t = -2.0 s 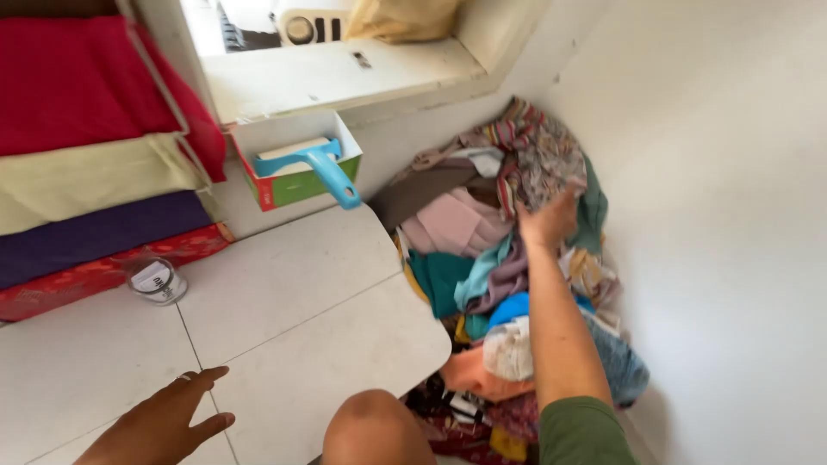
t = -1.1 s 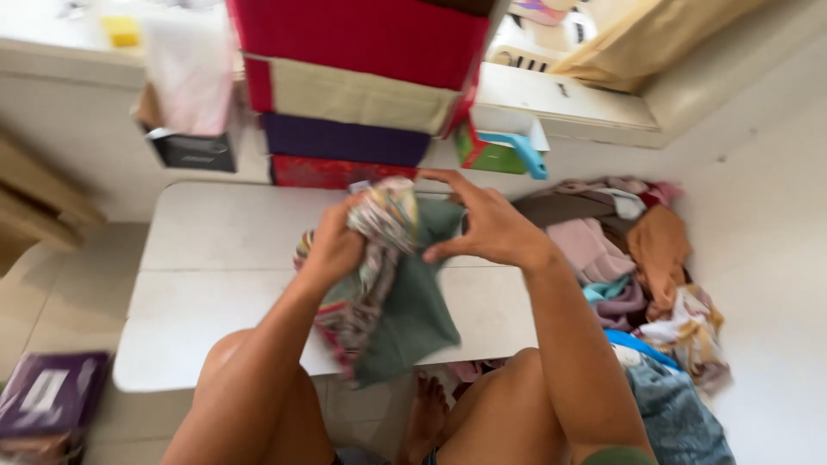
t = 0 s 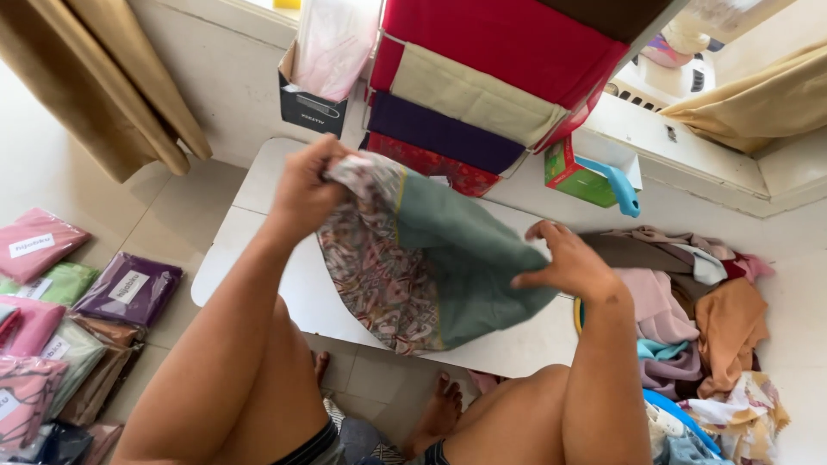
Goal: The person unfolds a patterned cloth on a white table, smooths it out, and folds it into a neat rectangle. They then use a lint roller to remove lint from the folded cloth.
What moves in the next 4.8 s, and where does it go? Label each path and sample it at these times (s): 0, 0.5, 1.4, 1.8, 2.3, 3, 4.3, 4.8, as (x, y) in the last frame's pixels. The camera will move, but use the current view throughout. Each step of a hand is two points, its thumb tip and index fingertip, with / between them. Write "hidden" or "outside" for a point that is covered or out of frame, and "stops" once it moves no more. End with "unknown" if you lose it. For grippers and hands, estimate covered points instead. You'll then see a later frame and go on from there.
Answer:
green scarf with paisley and striped border: (420, 258) (438, 277) (423, 292) (424, 278) (425, 275) (436, 262) (410, 280) (397, 252)
left hand: (356, 180)/(348, 170) (433, 227)/(433, 232) (449, 224)/(449, 217) (422, 207)/(430, 194) (428, 198)/(437, 225) (401, 182)/(405, 184) (407, 193)/(410, 182) (339, 147)/(342, 139)
right hand: (516, 284)/(530, 240) (488, 220)/(481, 213) (448, 230)/(450, 211) (503, 214)/(497, 210) (488, 219)/(493, 215) (492, 223)/(520, 195) (431, 226)/(432, 222) (465, 228)/(459, 221)

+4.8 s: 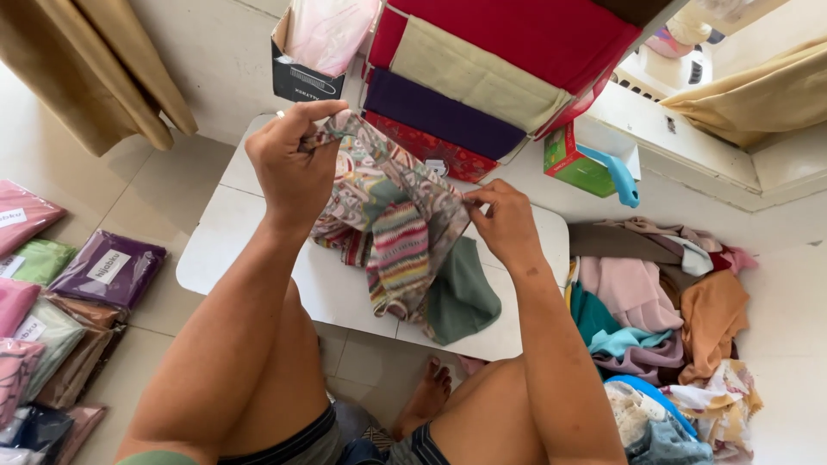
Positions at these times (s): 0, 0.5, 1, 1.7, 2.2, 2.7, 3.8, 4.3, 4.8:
green scarf with paisley and striped border: (398, 230) (407, 211) (377, 206) (436, 243) (409, 265) (446, 245) (451, 212) (437, 237) (431, 264)
left hand: (340, 114)/(344, 105) (272, 78)/(267, 68) (54, 66)/(73, 63) (306, 177)/(300, 178) (429, 241)/(415, 245) (377, 222)/(371, 224) (284, 112)/(282, 110) (233, 60)/(246, 82) (448, 196)/(449, 204)
right hand: (469, 206)/(463, 199) (519, 202)/(520, 176) (567, 207)/(563, 190) (786, 253)/(767, 219) (435, 275)/(443, 211) (568, 177)/(579, 180) (638, 179)/(634, 182) (602, 184)/(602, 184) (481, 209)/(478, 215)

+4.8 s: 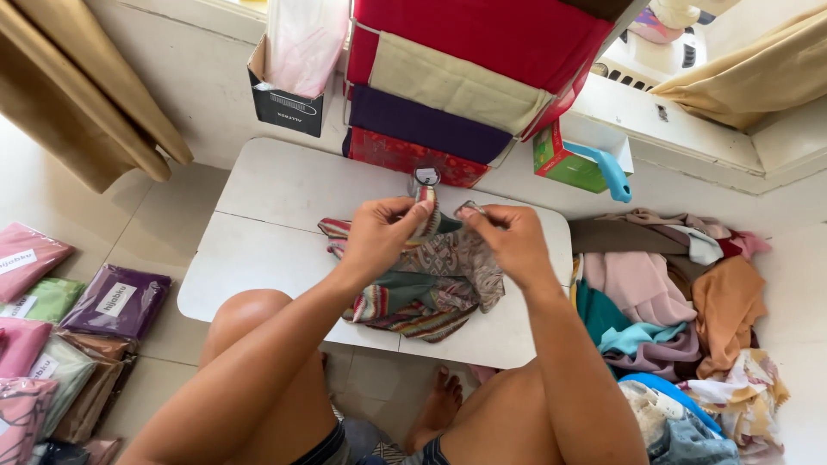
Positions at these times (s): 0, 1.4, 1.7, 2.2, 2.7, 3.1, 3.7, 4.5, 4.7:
green scarf with paisley and striped border: (420, 274) (408, 254) (385, 234) (404, 179) (429, 271) (417, 288) (431, 274) (464, 286) (468, 278)
left hand: (429, 206)/(432, 214) (330, 173)/(340, 179) (160, 112)/(173, 125) outside/(75, 0) (431, 204)/(435, 190) (426, 223)/(427, 214) (439, 234)/(438, 194) (463, 271)/(462, 264) (461, 250)/(444, 257)
right hand: (465, 216)/(463, 222) (433, 250)/(446, 256) (483, 242)/(504, 240) (736, 139)/(774, 167) (445, 232)/(465, 154) (431, 229)/(434, 204) (529, 179)/(515, 184) (629, 206)/(617, 201) (649, 201)/(637, 199)

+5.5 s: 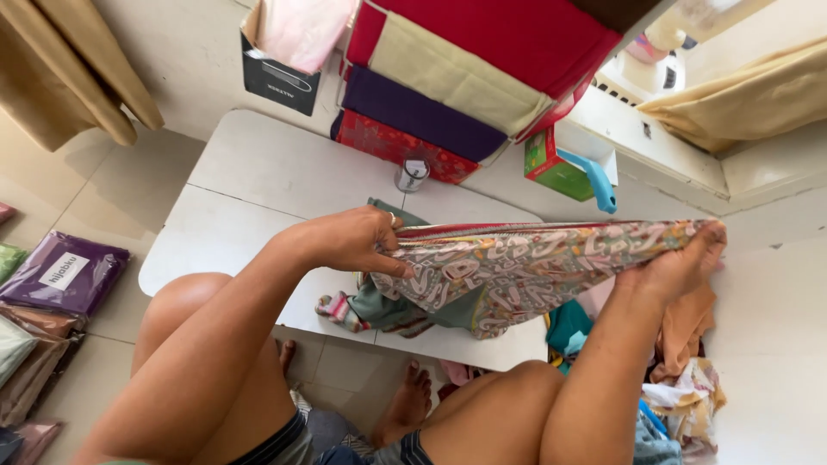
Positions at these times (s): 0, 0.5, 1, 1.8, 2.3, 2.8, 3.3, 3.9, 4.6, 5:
green scarf with paisley and striped border: (472, 271) (452, 248) (466, 249) (441, 259) (412, 259) (342, 253) (322, 248) (382, 274) (415, 267) (419, 260)
left hand: (404, 280)/(382, 270) (358, 218)/(349, 198) (320, 197)/(298, 182) (247, 212)/(213, 207) (53, 154)/(54, 133) (458, 270)/(463, 226) (473, 260)/(465, 249) (408, 221)/(413, 199) (412, 213)/(406, 203) (404, 208)/(397, 205)
right hand: (720, 226)/(706, 219) (751, 235)/(738, 221) (766, 260)/(747, 246) (748, 265)/(728, 257) (762, 274)/(735, 254) (498, 248)/(496, 243) (548, 226)/(539, 223) (684, 232)/(664, 226) (707, 209)/(692, 208) (707, 208)/(696, 210)

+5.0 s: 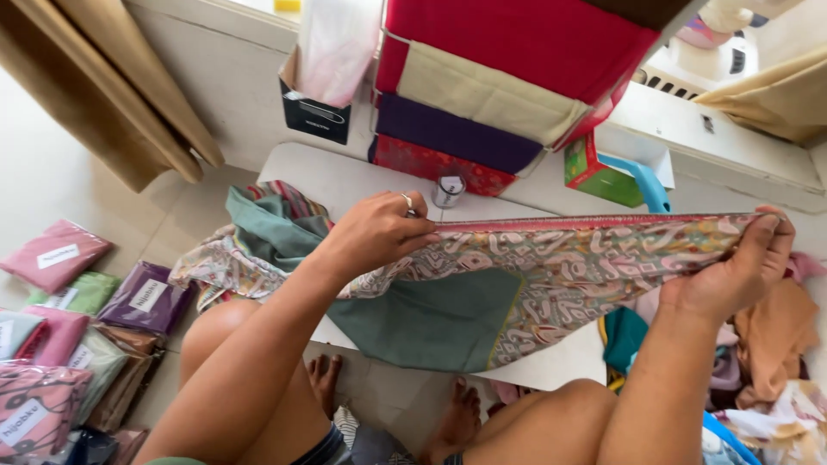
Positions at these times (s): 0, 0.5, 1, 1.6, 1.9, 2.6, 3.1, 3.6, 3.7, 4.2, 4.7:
green scarf with paisley and striped border: (452, 284) (423, 287) (420, 287) (371, 298) (378, 286) (447, 282) (457, 281) (464, 273) (461, 263) (489, 275) (477, 272)
left hand: (434, 234)/(428, 232) (422, 237)/(410, 234) (419, 224)/(417, 219) (450, 288)/(437, 271) (443, 271)/(427, 256) (387, 215)/(378, 215) (385, 232)/(383, 231) (323, 184)/(324, 162) (293, 146)/(294, 151) (256, 236)/(248, 227) (236, 180)/(239, 191)
right hand: (773, 221)/(760, 223) (751, 229)/(742, 225) (766, 240)/(758, 235) (473, 274)/(473, 267) (499, 276)/(500, 263) (627, 260)/(622, 240) (659, 249)/(660, 233) (667, 241)/(667, 234) (667, 242)/(669, 230) (770, 286)/(771, 285) (724, 261)/(724, 254)

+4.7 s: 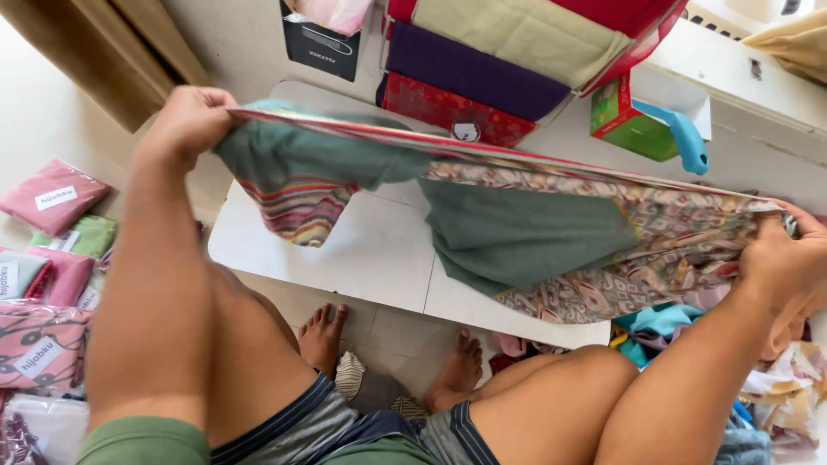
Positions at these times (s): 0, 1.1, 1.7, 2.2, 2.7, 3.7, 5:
green scarf with paisley and striped border: (498, 220) (462, 243) (454, 235) (465, 237) (475, 243) (485, 252) (443, 264)
left hand: (238, 114)/(242, 126) (191, 179)/(190, 173) (316, 302)/(330, 264) (304, 185)/(304, 185) (285, 136)/(287, 129) (301, 204)/(302, 198) (427, 221)/(433, 175)
right hand: (772, 212)/(773, 205) (714, 200)/(718, 196) (692, 203)/(694, 196) unknown

